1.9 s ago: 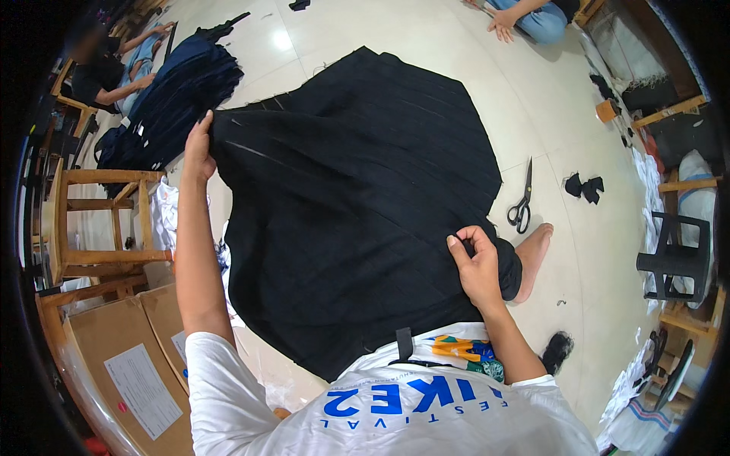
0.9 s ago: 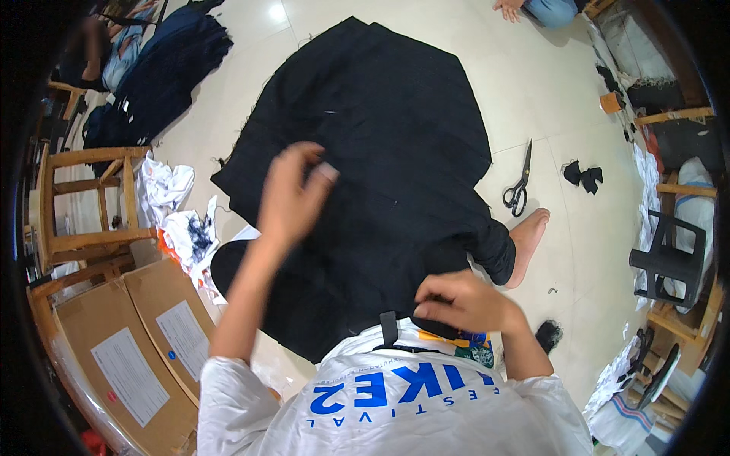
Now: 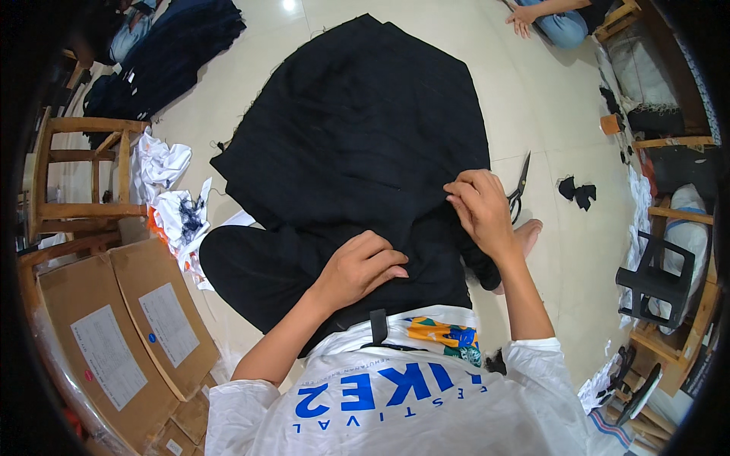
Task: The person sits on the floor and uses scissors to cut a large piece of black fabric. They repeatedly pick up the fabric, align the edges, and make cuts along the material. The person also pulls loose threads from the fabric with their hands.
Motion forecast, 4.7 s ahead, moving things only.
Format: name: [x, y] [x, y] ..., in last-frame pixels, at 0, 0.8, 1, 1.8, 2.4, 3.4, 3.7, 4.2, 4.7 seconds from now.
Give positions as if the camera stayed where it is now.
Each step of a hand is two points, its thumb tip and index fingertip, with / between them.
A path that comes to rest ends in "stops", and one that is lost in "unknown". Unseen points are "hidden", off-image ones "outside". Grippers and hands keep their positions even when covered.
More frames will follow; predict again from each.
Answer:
large black fabric piece: [357, 142] [357, 145] [356, 146] [364, 140] [369, 144] [372, 139] [371, 139] [359, 138] [343, 141]
left hand: [406, 273]/[404, 258] [410, 281]/[411, 269] [411, 282]/[413, 270] [398, 232]/[405, 226] [308, 129]/[289, 125] [281, 132]/[264, 132] [284, 137]/[264, 142] [220, 121]/[231, 130] [163, 109]/[177, 113]
right hand: [455, 189]/[459, 180] [411, 226]/[409, 233] [419, 229]/[415, 235] [490, 262]/[489, 267] [431, 198]/[436, 200] [417, 216]/[430, 212] [415, 221]/[428, 215] [443, 219]/[455, 217] [541, 270]/[549, 261]

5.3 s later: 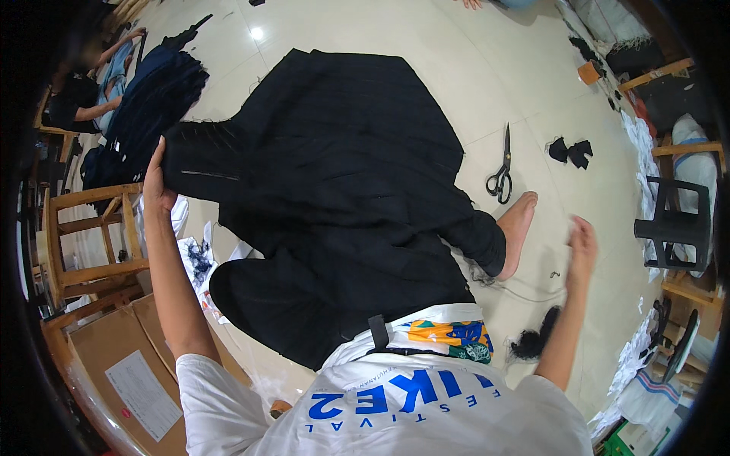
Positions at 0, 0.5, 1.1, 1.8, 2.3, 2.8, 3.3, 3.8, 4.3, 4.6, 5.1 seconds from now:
large black fabric piece: [331, 154] [333, 149] [332, 156] [329, 158] [323, 161] [332, 149] [347, 143] [315, 154] [324, 148] stops
left hand: [162, 138]/[179, 138] [166, 148]/[182, 148] [166, 159]/[178, 158] [161, 159]/[172, 160] [150, 145]/[163, 147] [160, 135]/[163, 136] [298, 194]/[279, 177] [386, 248]/[383, 241] [329, 233]/[332, 231] [304, 239]/[307, 236] [267, 246]/[280, 240]
right hand: [574, 230]/[573, 220] [428, 216]/[429, 221] [394, 182]/[406, 183] [458, 203]/[477, 220] [612, 285]/[609, 283] [549, 271]/[561, 261] [554, 325]/[550, 323] [574, 288]/[587, 282] [438, 208]/[446, 183] [360, 199]/[338, 181] [349, 200]/[333, 190]

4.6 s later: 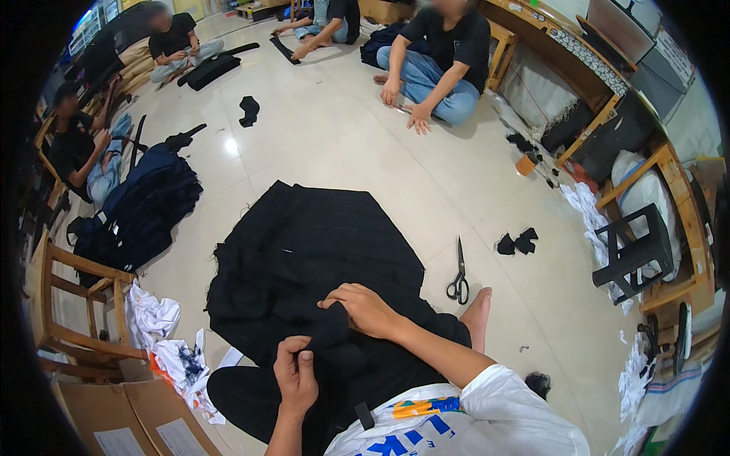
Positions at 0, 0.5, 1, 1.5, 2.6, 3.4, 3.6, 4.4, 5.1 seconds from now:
large black fabric piece: [317, 274] [317, 275] [316, 272] [315, 272] [314, 274] [307, 272] [309, 271] [328, 315] [329, 317]
left hand: [305, 348]/[305, 346] [276, 353]/[283, 349] [336, 342]/[326, 337] [321, 337]/[320, 333] [348, 346]/[337, 344] [335, 335]/[320, 338] [340, 335]/[327, 346] [415, 397]/[404, 404] [250, 317]/[244, 316]
right hand: [341, 317]/[323, 303] [335, 317]/[322, 310] [340, 335]/[337, 329] [335, 331]/[334, 327] [352, 339]/[343, 333] [344, 321]/[347, 307] [330, 310]/[338, 295] [425, 369]/[431, 356] [287, 280]/[283, 270]

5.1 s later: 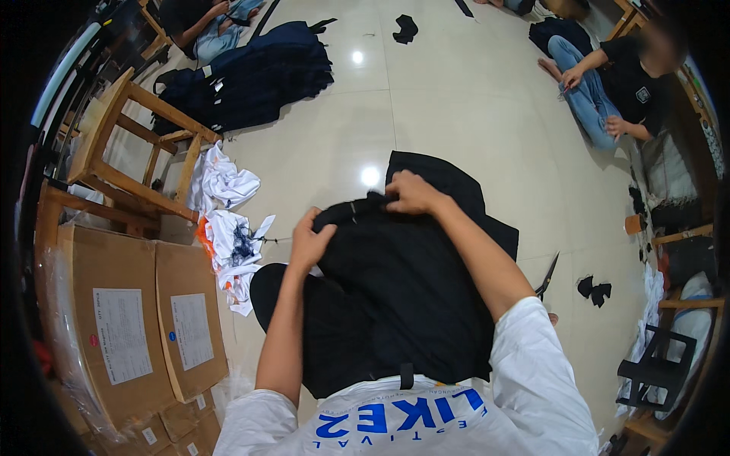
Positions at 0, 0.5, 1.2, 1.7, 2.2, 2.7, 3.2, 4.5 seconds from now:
large black fabric piece: [411, 262] [403, 253] [385, 39] [400, 238] [393, 251] [395, 250] [396, 235] [408, 248]
left hand: [335, 226]/[329, 222] [279, 250]/[291, 219] unknown
right hand: [390, 207]/[389, 195] [511, 158]/[494, 122] unknown

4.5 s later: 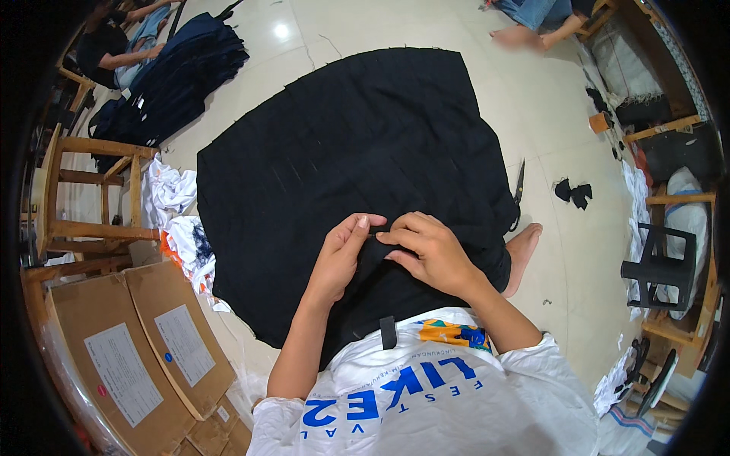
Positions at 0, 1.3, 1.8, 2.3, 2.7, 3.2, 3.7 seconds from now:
large black fabric piece: [354, 188] [351, 189] [355, 184] [354, 189] [351, 193] [339, 196] [331, 196]
black tailor scissors: [518, 192] [518, 192] [522, 186] [522, 193] [529, 177] [528, 187] [514, 214]
left hand: [374, 225]/[383, 225] [382, 280]/[387, 240] [373, 305]/[391, 271] [388, 272]/[381, 264] [376, 277]/[370, 272] [371, 290]/[370, 288] [374, 277]/[372, 281]
right hand: [389, 260]/[385, 242] [373, 335]/[363, 332] [517, 190]/[521, 192] [515, 201]/[523, 206] [523, 187]/[532, 187] [523, 204]/[530, 202] [533, 239]/[509, 241]

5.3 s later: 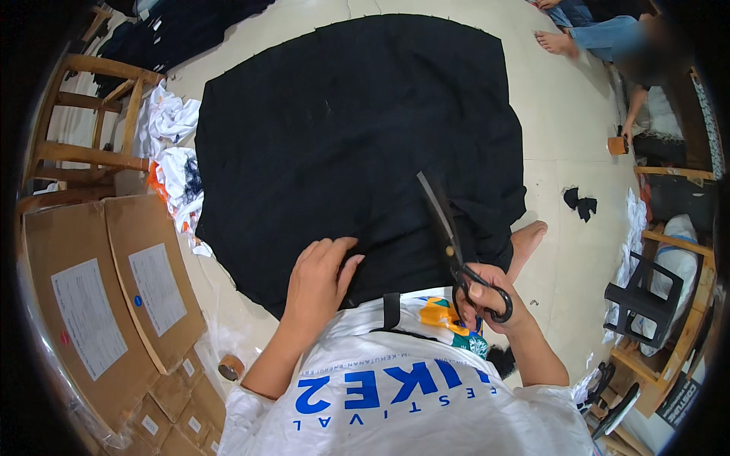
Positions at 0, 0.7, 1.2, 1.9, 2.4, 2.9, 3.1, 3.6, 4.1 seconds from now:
large black fabric piece: [359, 154] [359, 154] [348, 157] [346, 152] [342, 157] stops
black tailor scissors: [454, 255] [416, 281] [394, 287] [380, 286] [388, 289] [374, 275] [365, 295] [361, 293] [375, 274]
loose black thread: hidden [341, 244] [293, 233] [284, 231] [251, 190] [245, 198] [244, 196] [240, 200] [240, 202]
left hand: [357, 256]/[353, 245] [343, 245]/[345, 242] [292, 192]/[305, 198] [282, 189]/[293, 194] [269, 181]/[273, 185] [264, 190]/[270, 193] [264, 187]/[272, 188] [260, 194]/[265, 196] [258, 194]/[265, 197]
right hand: [471, 289]/[466, 298] [429, 308]/[445, 320] [419, 307]/[432, 323] [401, 312]/[414, 326] [419, 305]/[432, 323] [394, 299]/[409, 315] [392, 309]/[408, 326] [384, 313]/[404, 330] [400, 298]/[411, 316]

